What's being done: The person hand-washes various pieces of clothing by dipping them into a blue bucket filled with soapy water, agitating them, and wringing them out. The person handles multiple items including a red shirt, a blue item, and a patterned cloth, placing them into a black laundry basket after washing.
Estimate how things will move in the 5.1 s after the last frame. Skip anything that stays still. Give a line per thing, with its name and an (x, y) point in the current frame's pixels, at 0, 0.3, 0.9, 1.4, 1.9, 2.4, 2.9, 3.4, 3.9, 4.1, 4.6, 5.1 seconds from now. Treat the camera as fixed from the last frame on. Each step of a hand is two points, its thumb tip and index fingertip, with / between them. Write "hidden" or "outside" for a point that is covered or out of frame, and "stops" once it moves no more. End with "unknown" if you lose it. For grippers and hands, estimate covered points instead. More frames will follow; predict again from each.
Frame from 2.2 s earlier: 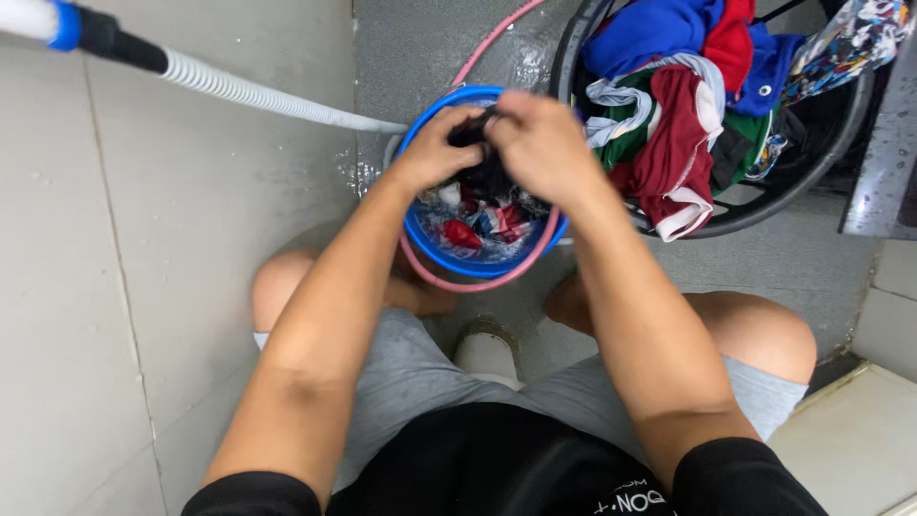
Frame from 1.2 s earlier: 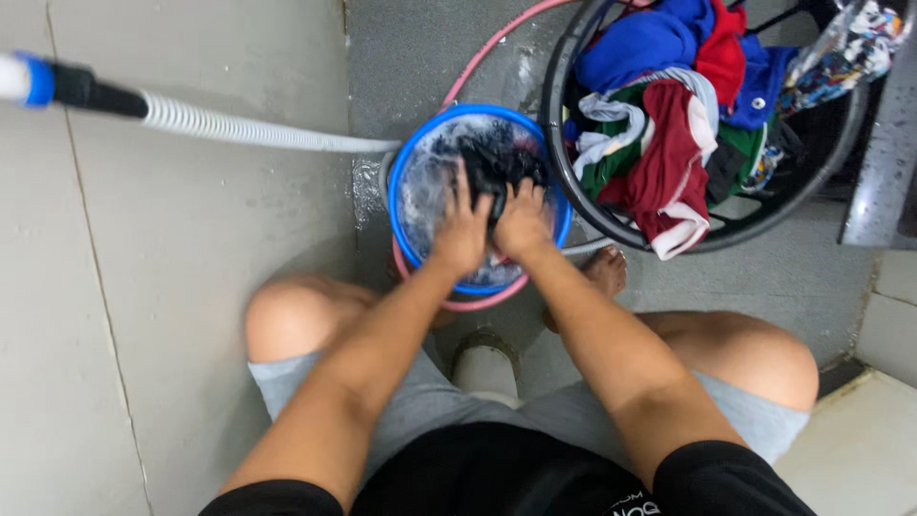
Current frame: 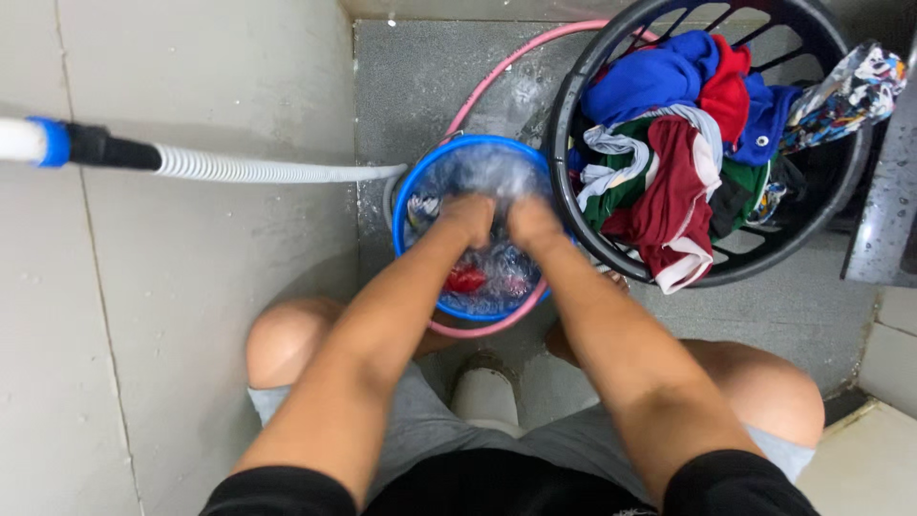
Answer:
black garment: (500, 215) (485, 217) (540, 209) (513, 261) (564, 278) (572, 274) outside hidden hidden hidden hidden hidden
red garment: (464, 280) (464, 280) (464, 280) (464, 280) (464, 280) (467, 274) (469, 270) (471, 265) (466, 352) (463, 375) (479, 258) (499, 361)
left hand: (475, 239)/(484, 212) (512, 244)/(483, 156) (537, 198)/(518, 148) (488, 239)/(479, 198) (580, 392)/(599, 386) (542, 281)/(555, 273) (482, 234)/(471, 207) (468, 243)/(457, 229) (466, 262)/(458, 266) (454, 274)/(435, 258) (490, 221)/(481, 199) (348, 265)/(380, 262)
right hand: (515, 223)/(515, 210) (497, 211)/(490, 198) (639, 227)/(564, 193) (543, 256)/(558, 236) (510, 234)/(503, 241) (565, 195)/(546, 195) outside (581, 235)/(584, 203) (496, 266)/(501, 234) (535, 258)/(547, 222) (491, 252)/(503, 221) (586, 238)/(592, 227)

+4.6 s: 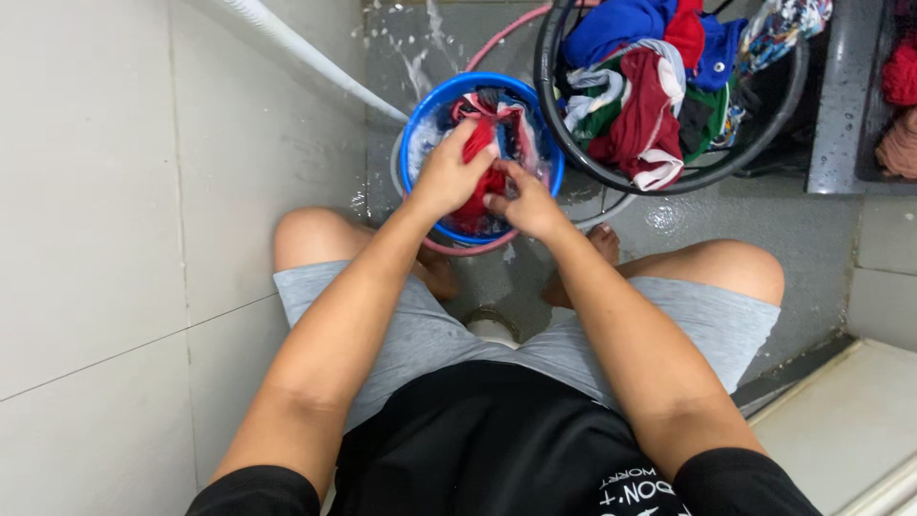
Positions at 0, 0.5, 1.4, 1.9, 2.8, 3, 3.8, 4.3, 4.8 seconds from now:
red garment: (480, 172) (494, 128) (502, 163) (505, 178) (494, 151) (505, 129) (503, 194) (493, 128) (554, 127)
left hand: (488, 150)/(480, 136) (382, 126)/(407, 114) (472, 227)/(471, 218) (511, 181)/(520, 170) (423, 138)/(453, 98) (437, 165)/(462, 93) (463, 224)/(465, 221) (522, 157)/(493, 74) (507, 115)/(488, 98)
right hand: (491, 196)/(500, 170) (558, 96)/(560, 83) (491, 233)/(504, 225) (506, 141)/(521, 128) (544, 216)/(573, 195) (548, 162)/(574, 139) (490, 223)/(500, 197) (507, 151)/(502, 136) (603, 175)/(616, 128)

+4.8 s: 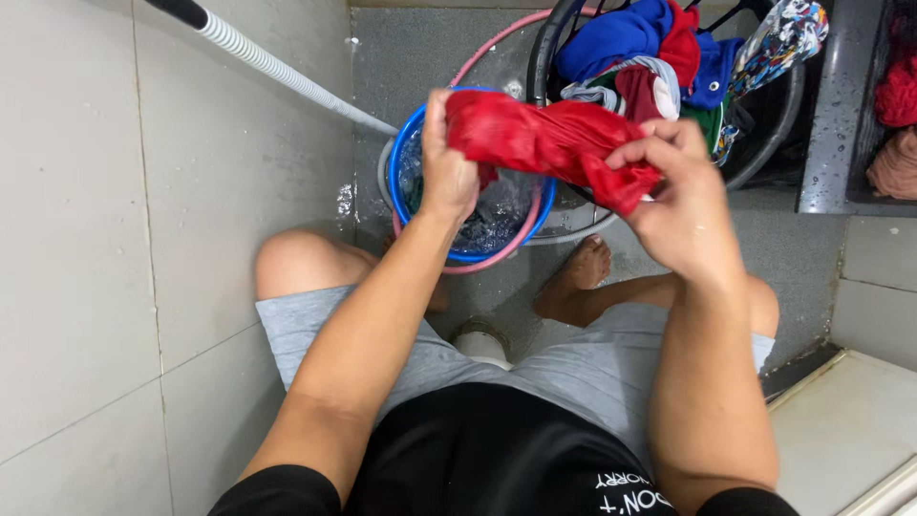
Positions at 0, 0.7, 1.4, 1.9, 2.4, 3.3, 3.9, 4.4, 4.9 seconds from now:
red garment: (547, 140) (518, 149) (488, 138) (594, 139) hidden hidden hidden hidden hidden
dark green garment: hidden (425, 193) (425, 193) (425, 193) (445, 169) (515, 85) (470, 179) (499, 113) (485, 159)
left hand: (499, 126)/(480, 109) (477, 130)/(473, 109) (528, 257)/(537, 243) (549, 199)/(550, 147) (458, 228)/(448, 205) (470, 143)/(445, 19) (466, 149)/(445, 131) (500, 144)/(456, 47) (465, 177)/(452, 143)
right hand: (597, 195)/(612, 149) (541, 138)/(550, 96) (475, 181)/(487, 180) (639, 105)/(607, 109) outside/(881, 55) (635, 61)/(623, 77) (495, 217)/(509, 169) (504, 157)/(509, 120) (507, 176)/(520, 145)

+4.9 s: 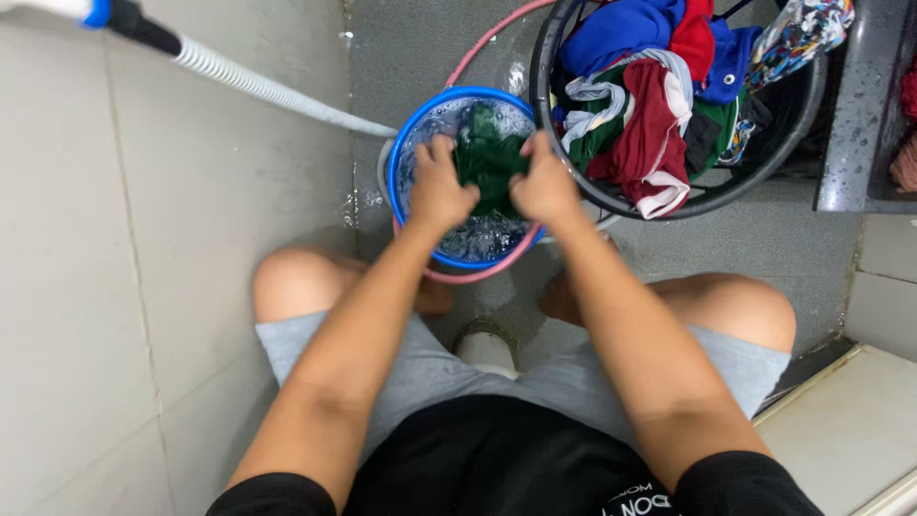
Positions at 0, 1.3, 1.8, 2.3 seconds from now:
dark green garment: (489, 161) (699, 152) (485, 157) (472, 179)
left hand: (468, 182)/(454, 147) (475, 98)/(475, 71) (440, 181)/(456, 113) (475, 219)/(465, 197)
right hand: (512, 181)/(525, 149) (753, 218)/(842, 117) (529, 174)/(513, 82) (490, 219)/(488, 183)

